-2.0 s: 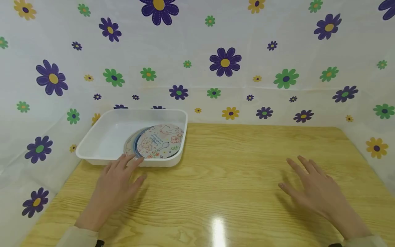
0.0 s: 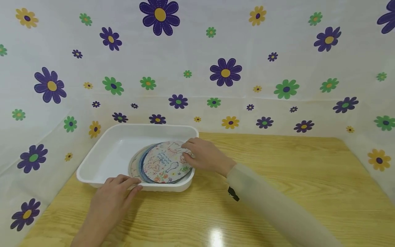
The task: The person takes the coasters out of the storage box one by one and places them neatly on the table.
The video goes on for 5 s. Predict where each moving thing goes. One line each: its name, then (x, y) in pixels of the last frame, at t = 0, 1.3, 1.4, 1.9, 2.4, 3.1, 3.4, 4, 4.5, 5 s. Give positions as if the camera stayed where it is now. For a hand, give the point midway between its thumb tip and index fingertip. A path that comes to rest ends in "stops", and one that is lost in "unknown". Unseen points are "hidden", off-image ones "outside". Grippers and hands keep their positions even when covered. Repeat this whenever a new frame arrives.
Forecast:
white floral doodle coaster: (167, 162) (168, 158) (168, 158) (167, 151) (168, 148) (183, 144) (191, 144) (211, 141) (231, 142) (248, 144)
left hand: (139, 181) (138, 181) (138, 181) (138, 175) stops
right hand: (178, 150) (174, 144) (174, 147) (170, 135) (176, 135) (199, 138) (206, 139) (228, 140) (248, 142) (263, 146)

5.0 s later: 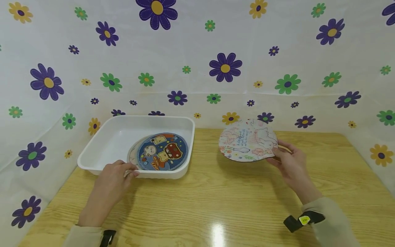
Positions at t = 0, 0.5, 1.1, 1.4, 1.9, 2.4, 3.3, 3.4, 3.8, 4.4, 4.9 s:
white floral doodle coaster: (248, 141) (265, 142) (287, 143) (294, 148) (300, 155) stops
right hand: (263, 142) (278, 144) (297, 146) (303, 149) (311, 150) (312, 156) (264, 142) (254, 140) (228, 138) (197, 139) (179, 140)

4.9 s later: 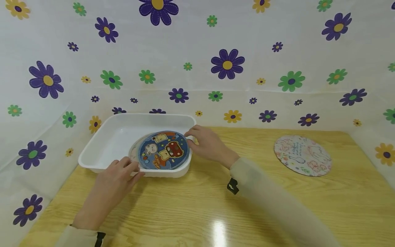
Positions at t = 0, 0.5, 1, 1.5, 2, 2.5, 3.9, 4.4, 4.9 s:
right hand: (181, 138) (170, 142) (167, 144) (167, 144) (167, 143) (167, 139) (162, 135) (162, 131) (168, 130)

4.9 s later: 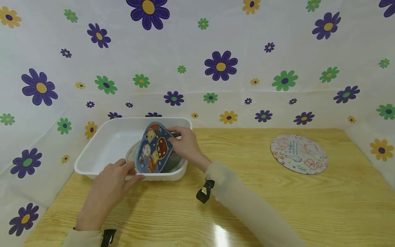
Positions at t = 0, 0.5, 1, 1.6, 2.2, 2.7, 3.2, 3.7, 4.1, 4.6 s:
blue cartoon bear coaster: (156, 149) (162, 147) (166, 145) (175, 142) (183, 142) (193, 142) (201, 140) (210, 141) (220, 141) (228, 142)
right hand: (164, 134) (172, 134) (180, 134) (191, 133) (200, 133) (211, 134) (219, 132) (228, 132) (237, 132) (244, 133)

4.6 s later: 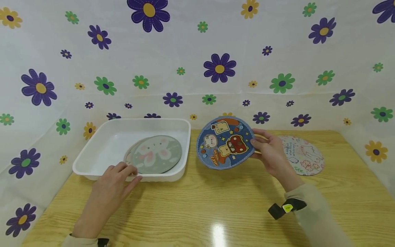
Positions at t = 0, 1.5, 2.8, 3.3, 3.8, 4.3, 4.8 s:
blue cartoon bear coaster: (226, 143) (250, 145) (258, 148) (258, 151) (256, 153) (248, 153) (242, 151)
right hand: (242, 134) (262, 136) (268, 137) (268, 140) (266, 143) (259, 143) (252, 143)

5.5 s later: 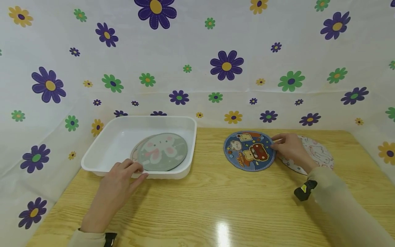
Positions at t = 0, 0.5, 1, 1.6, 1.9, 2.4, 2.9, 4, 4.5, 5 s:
right hand: (261, 141) (261, 143) (261, 143) (259, 143) (255, 144) (246, 146) (239, 147) (223, 146) (215, 146) (207, 147)

